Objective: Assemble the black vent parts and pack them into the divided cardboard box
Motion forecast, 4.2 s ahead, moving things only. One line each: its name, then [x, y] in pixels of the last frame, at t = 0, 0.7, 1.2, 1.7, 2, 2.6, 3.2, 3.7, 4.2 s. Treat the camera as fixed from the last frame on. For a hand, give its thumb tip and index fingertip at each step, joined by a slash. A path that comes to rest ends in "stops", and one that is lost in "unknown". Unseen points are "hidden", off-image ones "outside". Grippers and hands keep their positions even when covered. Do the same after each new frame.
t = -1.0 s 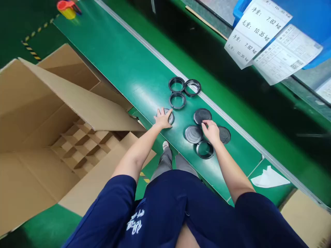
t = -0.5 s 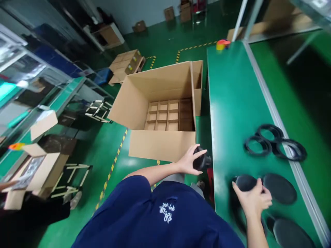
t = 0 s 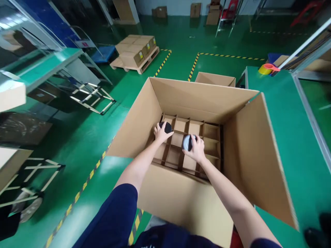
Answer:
black round vent part: [165, 127] [169, 121] [169, 121] [170, 120] [170, 120] [170, 120] [170, 120] [170, 120] hidden
black round vent part: [188, 143] [181, 125] [184, 123] stops
black round vent part: outside outside outside outside outside [197, 127] [199, 124] stops
black round vent part: outside outside outside outside outside [213, 131] [209, 130] [217, 129] [217, 129]
left hand: [173, 134]/[166, 122] [173, 123]/[172, 119] [198, 158]/[198, 155] outside outside [199, 137]/[200, 123] [201, 132]/[202, 126] [204, 139]/[207, 133] [212, 138]/[210, 133]
right hand: [184, 150]/[191, 135] [178, 128]/[183, 122] [231, 215]/[225, 207] outside outside [204, 134]/[220, 126] [204, 130]/[211, 125] [213, 145]/[209, 142] [217, 219]/[212, 212]

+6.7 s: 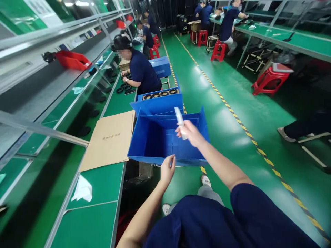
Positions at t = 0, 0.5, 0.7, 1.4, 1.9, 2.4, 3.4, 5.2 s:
silver utility knife: [180, 123] [253, 171] [240, 167] [219, 127] [189, 125] [164, 106] [196, 125] [202, 132]
blue corrugated plastic box: [167, 138] [183, 131] [190, 123] [179, 124] [164, 124] [164, 123] [175, 118] hidden
left hand: [176, 158]/[176, 155] [210, 145]/[206, 143] [208, 129]/[203, 129] [141, 127]/[137, 129] [180, 132]/[173, 121] [155, 129]/[153, 123] [148, 136]/[142, 137] unknown
right hand: [180, 127]/[179, 125] [249, 167]/[251, 169] [235, 163]/[237, 165] [219, 126]/[217, 130] [190, 126]/[189, 126] [169, 108]/[163, 103] [202, 126]/[195, 125] [202, 132]/[200, 134]

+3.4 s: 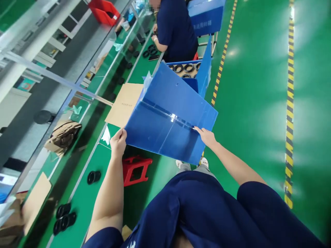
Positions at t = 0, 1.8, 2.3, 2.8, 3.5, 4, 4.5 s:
silver utility knife: [195, 129] [201, 138] [201, 144] [183, 134] [147, 113] [146, 117] [154, 99]
blue corrugated plastic box: [168, 117] hidden hidden [169, 124] [121, 134] [113, 134] [111, 132]
right hand: [202, 133]/[195, 128] [202, 137]/[200, 137] [201, 145]/[199, 146] unknown

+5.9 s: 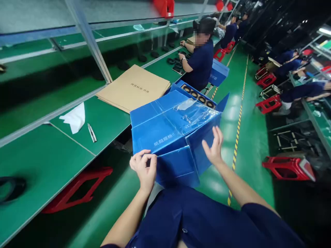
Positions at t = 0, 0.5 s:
blue corrugated plastic box: [173, 134] [191, 145]
left hand: [155, 156]/[156, 159] [168, 157]/[161, 165]
right hand: [202, 142]/[211, 129] [190, 182]/[188, 180]

